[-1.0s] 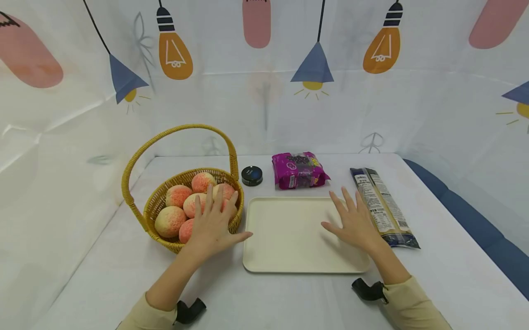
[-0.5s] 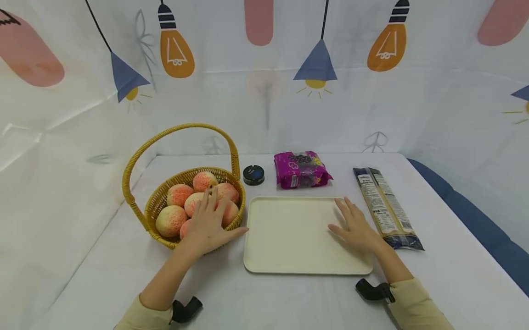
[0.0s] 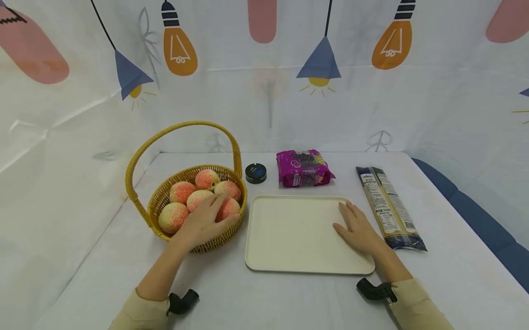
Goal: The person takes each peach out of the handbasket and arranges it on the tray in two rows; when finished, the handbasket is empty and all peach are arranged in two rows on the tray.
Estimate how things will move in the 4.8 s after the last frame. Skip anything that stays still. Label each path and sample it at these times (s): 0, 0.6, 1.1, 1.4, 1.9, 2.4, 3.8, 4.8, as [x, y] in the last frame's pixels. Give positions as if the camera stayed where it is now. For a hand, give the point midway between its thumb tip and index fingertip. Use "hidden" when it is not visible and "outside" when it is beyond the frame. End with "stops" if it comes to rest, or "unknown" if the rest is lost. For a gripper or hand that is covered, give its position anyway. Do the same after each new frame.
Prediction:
pink and yellow peach: [228, 210] [227, 212] [227, 213] [227, 212] [227, 211] [226, 205] [272, 202] [313, 192]
left hand: [232, 207] [231, 212] [232, 216] [233, 215] [231, 213] [230, 209] [278, 211] [320, 199]

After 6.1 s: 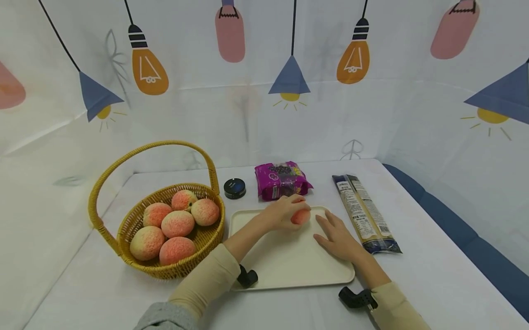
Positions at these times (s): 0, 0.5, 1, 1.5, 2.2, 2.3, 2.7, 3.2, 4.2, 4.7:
left hand: [307, 220] [306, 219] [306, 217] [304, 212] [280, 202] [273, 200] [244, 199] [220, 204] [214, 218] [212, 218]

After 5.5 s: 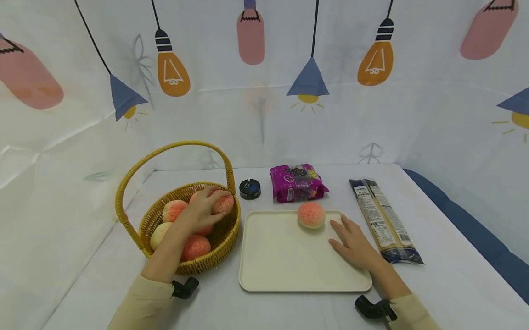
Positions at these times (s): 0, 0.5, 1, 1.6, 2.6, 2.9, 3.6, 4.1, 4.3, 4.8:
pink and yellow peach: [222, 203] [222, 200] [222, 192] [237, 190] [278, 193] [282, 195] [285, 205] [287, 210] [288, 212] [286, 216]
left hand: [227, 206] [228, 202] [230, 195] [245, 194] [287, 200] [292, 201] [294, 210] [296, 215] stops

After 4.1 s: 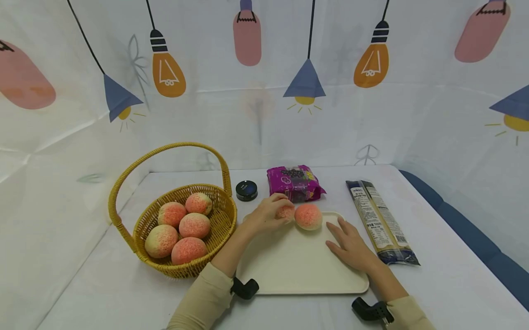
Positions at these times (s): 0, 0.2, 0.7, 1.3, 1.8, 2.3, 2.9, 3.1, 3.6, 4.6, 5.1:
left hand: [293, 216] [293, 217] [292, 217] [290, 214] [286, 209] [272, 203] [248, 213] [236, 214] [210, 220] [199, 232] [202, 228]

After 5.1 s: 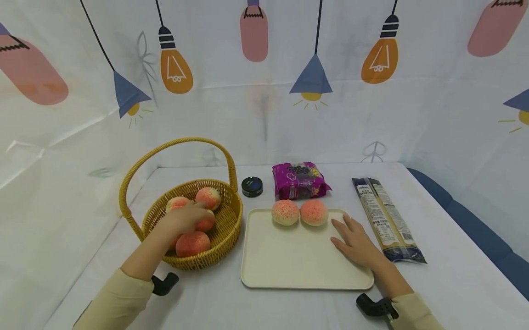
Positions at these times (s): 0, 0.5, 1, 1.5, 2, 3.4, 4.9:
pink and yellow peach: [202, 221] [201, 221] [201, 221] [200, 218] [203, 210] [236, 207] [263, 214]
left hand: [208, 223] [210, 224] [202, 227] [203, 224] [205, 214] [242, 209] [273, 215]

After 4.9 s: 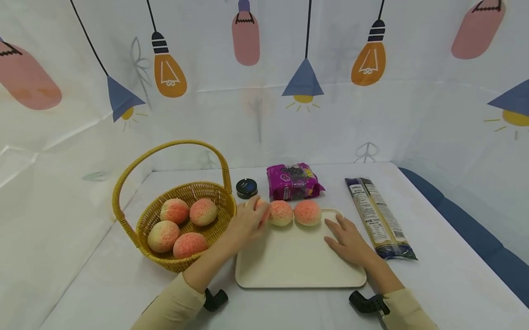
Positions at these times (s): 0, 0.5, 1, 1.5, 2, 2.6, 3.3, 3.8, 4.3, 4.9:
left hand: [266, 216] [269, 214] [271, 219] [267, 217] [256, 210] [228, 196] [207, 196] [203, 198] [209, 205] [213, 208]

